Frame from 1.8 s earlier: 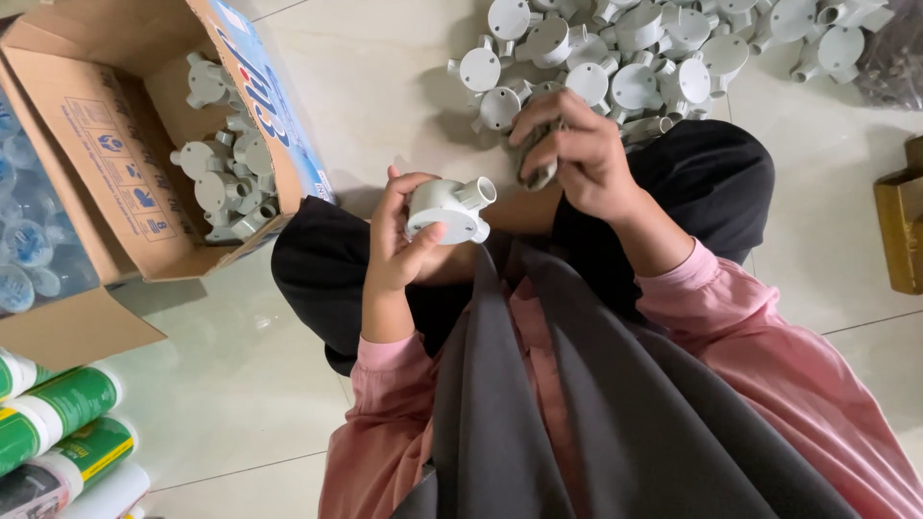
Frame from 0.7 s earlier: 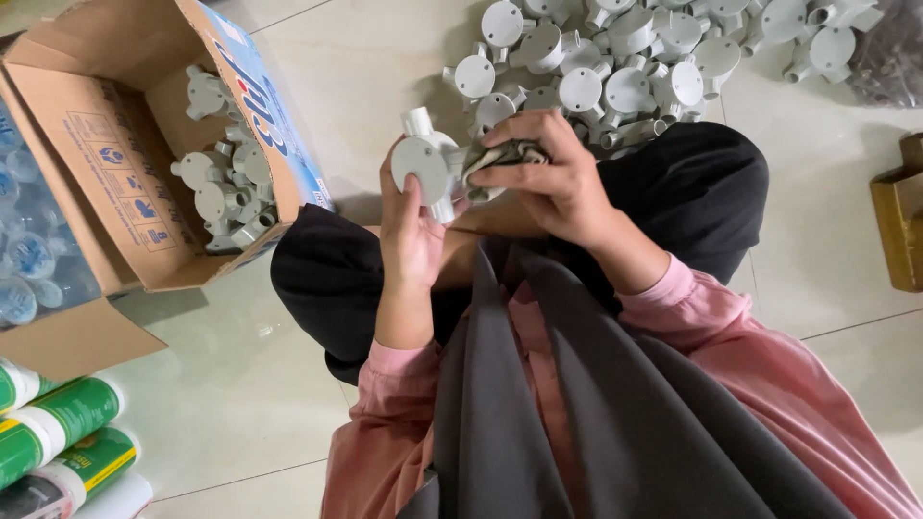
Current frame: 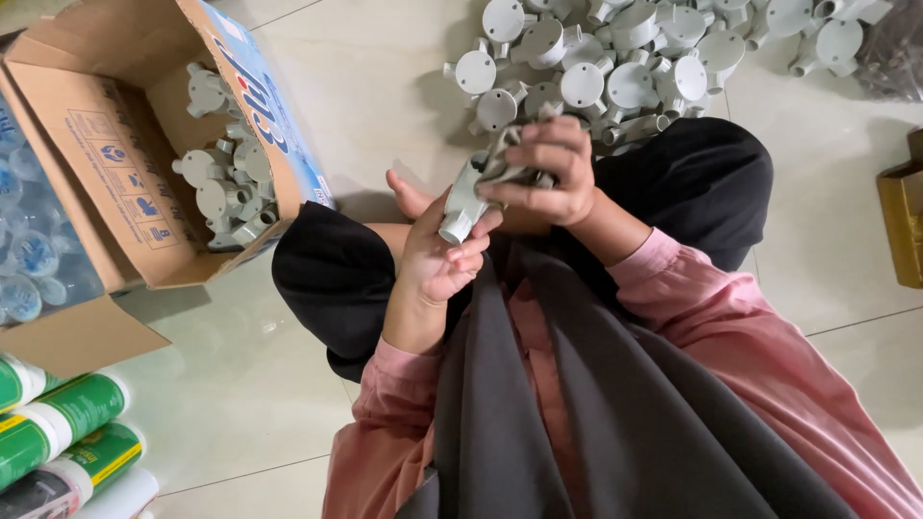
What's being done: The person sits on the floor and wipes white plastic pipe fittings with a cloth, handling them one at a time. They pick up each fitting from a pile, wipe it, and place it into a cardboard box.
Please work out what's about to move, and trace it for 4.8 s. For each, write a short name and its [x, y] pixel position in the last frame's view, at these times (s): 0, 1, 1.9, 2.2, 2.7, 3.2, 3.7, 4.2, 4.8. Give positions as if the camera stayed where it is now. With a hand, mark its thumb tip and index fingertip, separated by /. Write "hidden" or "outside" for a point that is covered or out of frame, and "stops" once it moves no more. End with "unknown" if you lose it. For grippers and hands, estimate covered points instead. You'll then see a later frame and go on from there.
gray-brown wiping cloth: [512, 161] [483, 183] [494, 194] [515, 146] [506, 148] [476, 187] [490, 187] [504, 196] [458, 173]
white round pipe fitting: [467, 199] [429, 174] [441, 186] [435, 184] [446, 184] [439, 182] [442, 176] [426, 180] [446, 184]
left hand: [449, 188]/[473, 206] [419, 192]/[401, 164] [441, 180]/[388, 167] [432, 182]/[387, 167] [420, 182]/[393, 169] [425, 186]/[387, 167] [434, 182]/[388, 171] [439, 192]/[377, 150] [422, 186]/[384, 164]
right hand: [499, 194]/[483, 197] [495, 181]/[453, 188] [487, 199]/[466, 192] [528, 147]/[505, 132] [514, 145]/[505, 131] [491, 189]/[468, 173] [490, 182]/[479, 174] [491, 197]/[491, 186] [463, 197]/[450, 181]

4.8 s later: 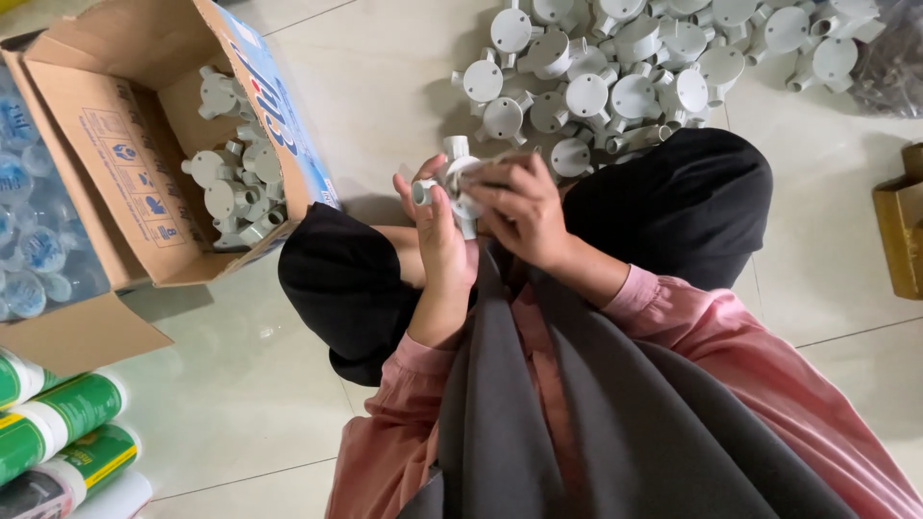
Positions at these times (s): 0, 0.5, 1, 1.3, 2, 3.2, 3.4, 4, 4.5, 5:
gray-brown wiping cloth: [470, 179] [483, 191] [512, 210] [489, 176] [435, 234] [367, 203] [399, 212] [598, 134] [586, 126] [562, 137]
white round pipe fitting: [456, 190] [459, 193] [470, 203] [474, 211] [445, 196] [259, 192] [256, 170] hidden hidden hidden
white round pipe fitting: [570, 157] [570, 157] [570, 157] [570, 157] [570, 157] [570, 157] [570, 157] [570, 157] [542, 160] [511, 163]
left hand: [433, 192]/[395, 169] [446, 197]/[402, 169] [435, 184]/[443, 172] [441, 193]/[483, 163] [402, 186]/[442, 152] [277, 189]/[245, 181] [277, 182]/[226, 163] [549, 196]/[555, 165] [570, 179]/[555, 140] [516, 188]/[504, 138]
right hand: [475, 202]/[462, 187] [489, 209]/[477, 198] [505, 195]/[496, 181] [485, 188]/[474, 174] [454, 229]/[431, 230] [352, 170]/[356, 172] [385, 188]/[388, 177] [599, 121]/[609, 83] [590, 113]/[598, 83] [563, 130]/[569, 94]

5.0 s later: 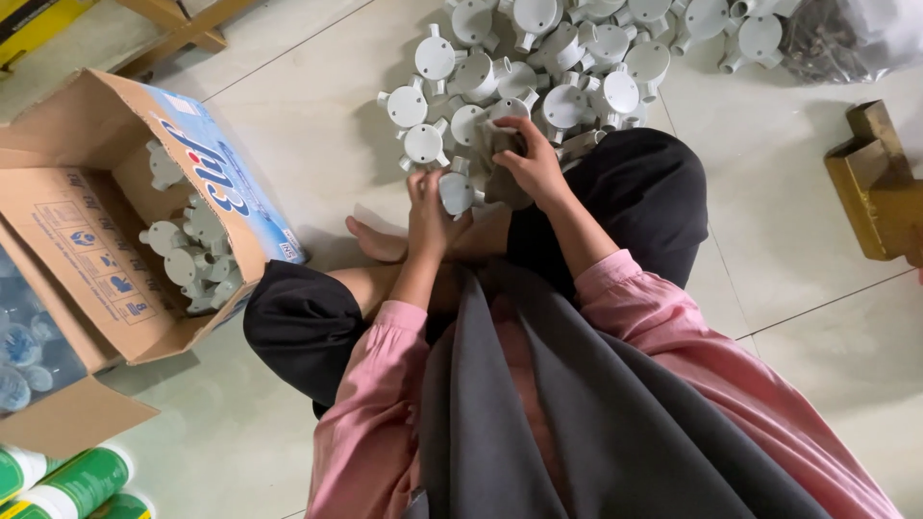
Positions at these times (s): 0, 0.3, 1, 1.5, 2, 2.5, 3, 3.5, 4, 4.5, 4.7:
gray-brown wiping cloth: [499, 161] [464, 186] [460, 163] [462, 184] [484, 202] [491, 188] [477, 165] [447, 191] [456, 220] [464, 184] [449, 195]
white round pipe fitting: [457, 192] [407, 212] [421, 209] [441, 223] [435, 221] [420, 209] [423, 206] [416, 207] [381, 202] [421, 210] [420, 208]
left hand: [468, 214]/[446, 169] [429, 216]/[392, 195] [426, 211]/[418, 184] [441, 225]/[439, 197] [429, 219]/[432, 192] [429, 211]/[407, 180] [429, 216]/[409, 196] [406, 194]/[414, 188] [363, 198]/[349, 210] [428, 210]/[411, 205] [437, 206]/[417, 191]
right hand: [497, 155]/[498, 120] [468, 185]/[456, 150] [468, 168]/[453, 152] [473, 187]/[446, 171] [487, 182]/[473, 189] [492, 157]/[480, 145] [482, 152]/[468, 135] [452, 193]/[435, 188] [465, 211]/[438, 215] [467, 165]/[453, 147] [446, 198]/[423, 192]

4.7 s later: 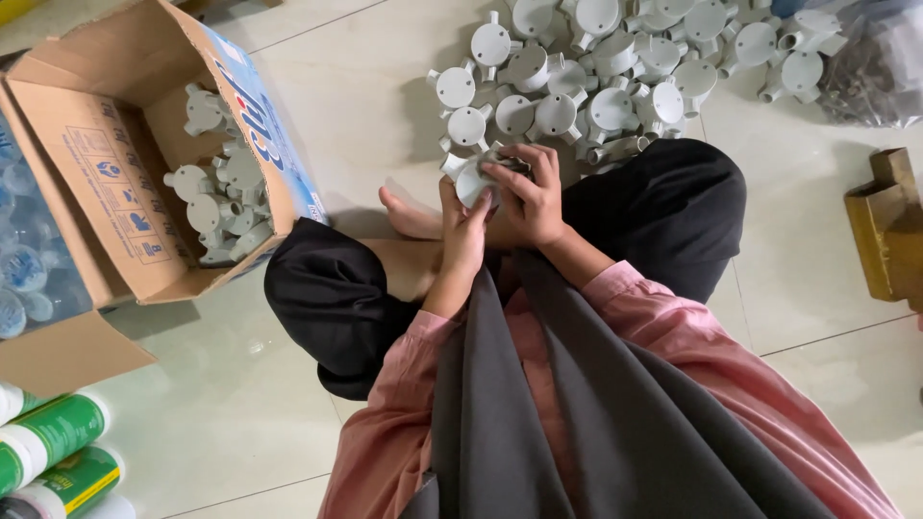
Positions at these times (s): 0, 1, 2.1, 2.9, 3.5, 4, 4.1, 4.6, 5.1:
gray-brown wiping cloth: [508, 170] [499, 186] [504, 219] [532, 248] [553, 206] [518, 229] [497, 252] [524, 225] [485, 187]
white round pipe fitting: [475, 180] [457, 198] [448, 206] [460, 220] [488, 273] [455, 194] stops
left hand: [490, 182]/[471, 165] [468, 194]/[431, 171] [451, 192]/[382, 184] [464, 219]/[418, 186] [497, 291]/[479, 232] [452, 203]/[403, 215] [456, 203]/[401, 204] [474, 209]/[439, 180] [445, 193]/[451, 160]
right hand: [503, 174]/[484, 164] [503, 192]/[483, 175] [501, 222]/[485, 219] [517, 213]/[510, 204] [545, 205]/[534, 208] [503, 190]/[497, 176] [479, 209]/[472, 202] [513, 189]/[504, 176] [485, 223]/[456, 198]

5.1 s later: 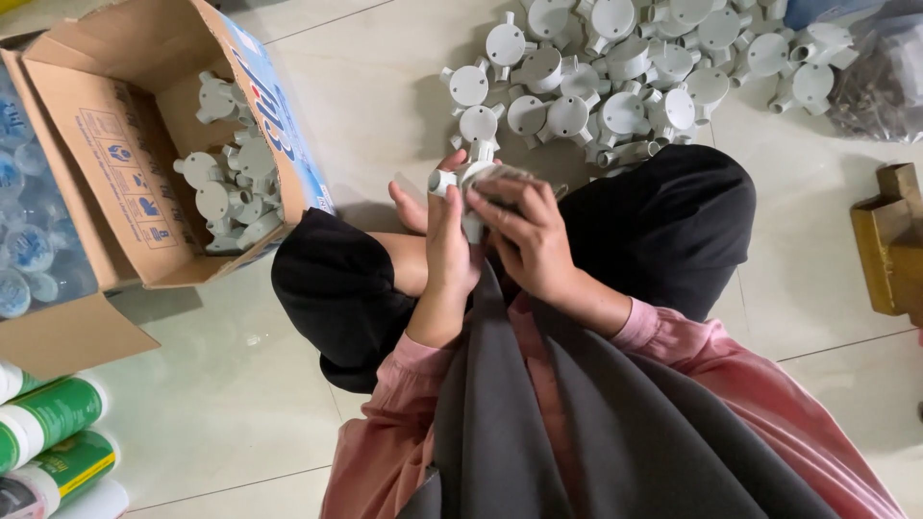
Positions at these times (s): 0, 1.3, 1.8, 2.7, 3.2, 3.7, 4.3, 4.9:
gray-brown wiping cloth: [498, 182] [478, 219] [454, 190] [444, 212] [477, 214] [756, 164] hidden hidden
white round pipe fitting: [469, 190] [468, 192] [438, 200] [230, 199] [236, 211] stops
left hand: [458, 187]/[464, 154] [432, 193]/[464, 152] [392, 190]/[408, 165] [231, 194]/[205, 189] [327, 176]/[286, 144] [572, 189]/[589, 175] [625, 171]/[638, 168] [537, 178]/[549, 175]
right hand: [496, 218]/[469, 192] [480, 232]/[452, 229] [455, 205]/[425, 202] [446, 189]/[441, 176] [468, 185]/[476, 178] [752, 107]/[738, 113] [651, 196]/[650, 188] [657, 181]/[648, 176]

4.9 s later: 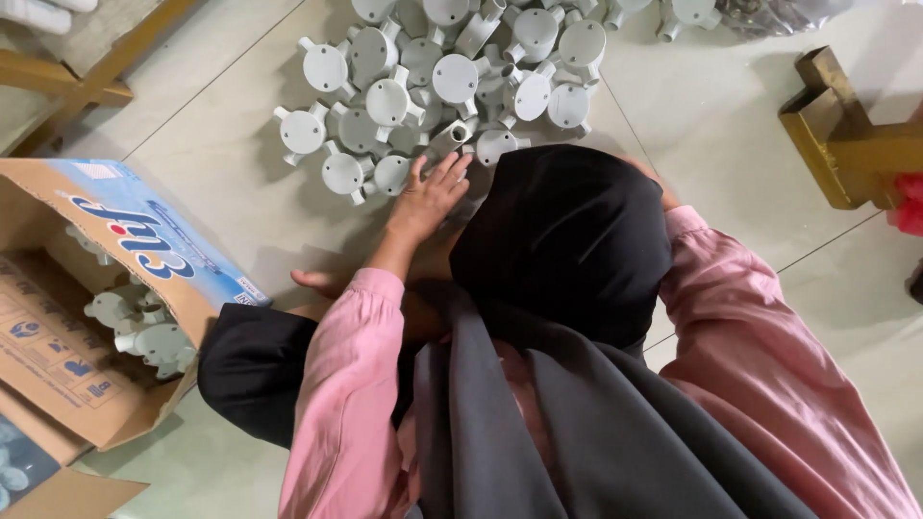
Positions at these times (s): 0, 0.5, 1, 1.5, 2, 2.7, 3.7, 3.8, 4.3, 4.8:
gray-brown wiping cloth: hidden hidden [592, 88] hidden hidden hidden [404, 203] [422, 187] [401, 199] [401, 212]
white round pipe fitting: hidden [414, 193] [412, 197] [411, 201] [416, 212] [385, 215] [386, 235] [394, 237] [379, 236] [378, 241]
left hand: [452, 191]/[462, 184] [475, 135]/[521, 127] [452, 191]/[463, 141] [421, 227]/[384, 168] [421, 236]/[387, 188] [413, 234]/[349, 207] [399, 243]/[377, 226] [391, 239]/[374, 224] [367, 237]/[362, 228] [376, 241]/[362, 228]
right hand: [576, 150]/[568, 143] [565, 121]/[604, 67] [568, 98]/[583, 44] [470, 149]/[461, 118] [506, 139]/[521, 147] [429, 172]/[427, 119] [402, 205]/[408, 201] [416, 177]/[422, 182] [405, 191]/[390, 187] [392, 201]/[385, 198]

